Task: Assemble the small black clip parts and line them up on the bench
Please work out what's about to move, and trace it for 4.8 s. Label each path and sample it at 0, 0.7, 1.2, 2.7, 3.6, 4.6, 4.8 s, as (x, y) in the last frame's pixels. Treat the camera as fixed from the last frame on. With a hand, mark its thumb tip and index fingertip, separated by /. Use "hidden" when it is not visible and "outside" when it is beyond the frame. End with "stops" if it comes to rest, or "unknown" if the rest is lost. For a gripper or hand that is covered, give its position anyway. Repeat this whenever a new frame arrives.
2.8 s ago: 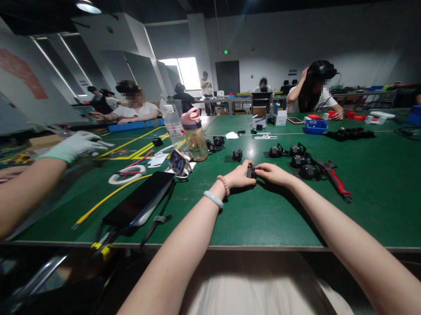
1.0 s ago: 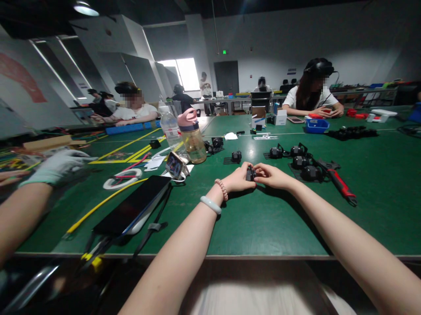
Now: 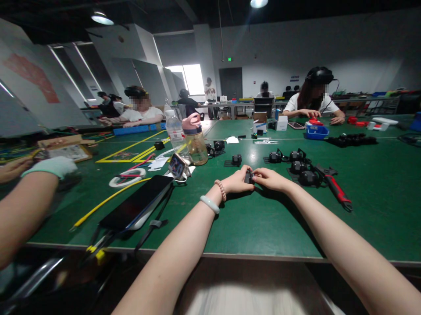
right hand: (254, 180)/(251, 178) (255, 186)/(250, 175) (254, 182)/(251, 174) (257, 186)/(252, 178) (260, 190)/(255, 179) (258, 186)/(254, 178) (257, 187)/(253, 179)

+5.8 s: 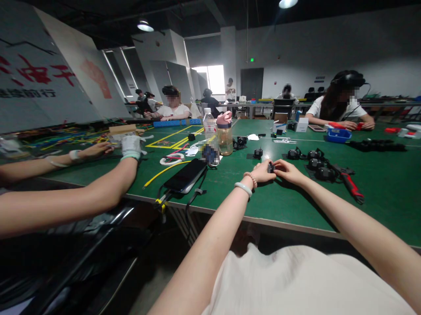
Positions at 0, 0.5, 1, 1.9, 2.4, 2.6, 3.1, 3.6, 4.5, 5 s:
right hand: (275, 173)/(272, 167) (276, 176)/(271, 167) (275, 178)/(271, 167) (276, 179)/(273, 169) (277, 177)/(271, 169) (276, 176)/(271, 169) (275, 175)/(270, 170) (276, 175)/(271, 169) (274, 181)/(271, 168) (276, 180)/(273, 169)

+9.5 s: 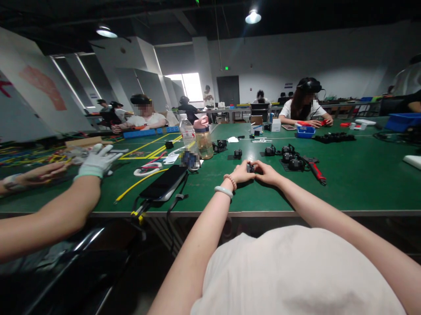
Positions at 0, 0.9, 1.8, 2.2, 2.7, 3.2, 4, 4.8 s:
right hand: (256, 177)/(251, 166) (255, 175)/(250, 166) (254, 175)/(250, 168) (255, 177)/(251, 167) (254, 176)/(250, 168) (253, 178)/(249, 170) (262, 169)/(261, 166) (285, 193)/(285, 199)

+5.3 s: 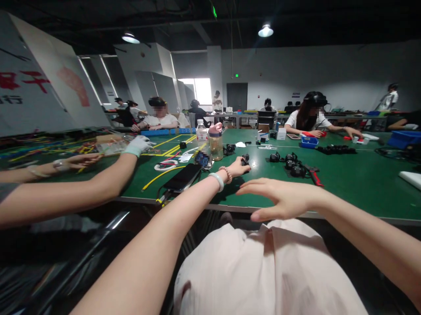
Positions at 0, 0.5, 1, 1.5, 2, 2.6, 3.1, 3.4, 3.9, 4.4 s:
small black clip assembly: (244, 162) (239, 163) (234, 158) (246, 174) (241, 171) (257, 181) stops
left hand: (251, 170)/(247, 162) (245, 171)/(242, 162) (240, 167)/(238, 158) (250, 181)/(246, 170) (244, 181)/(242, 167) (262, 191)/(257, 177) stops
right hand: (259, 233)/(243, 210) (193, 239)/(195, 237) (228, 208)/(227, 206) (263, 175)/(262, 179) (266, 179)/(265, 179) (263, 182)/(259, 176) (261, 189)/(258, 180) stops

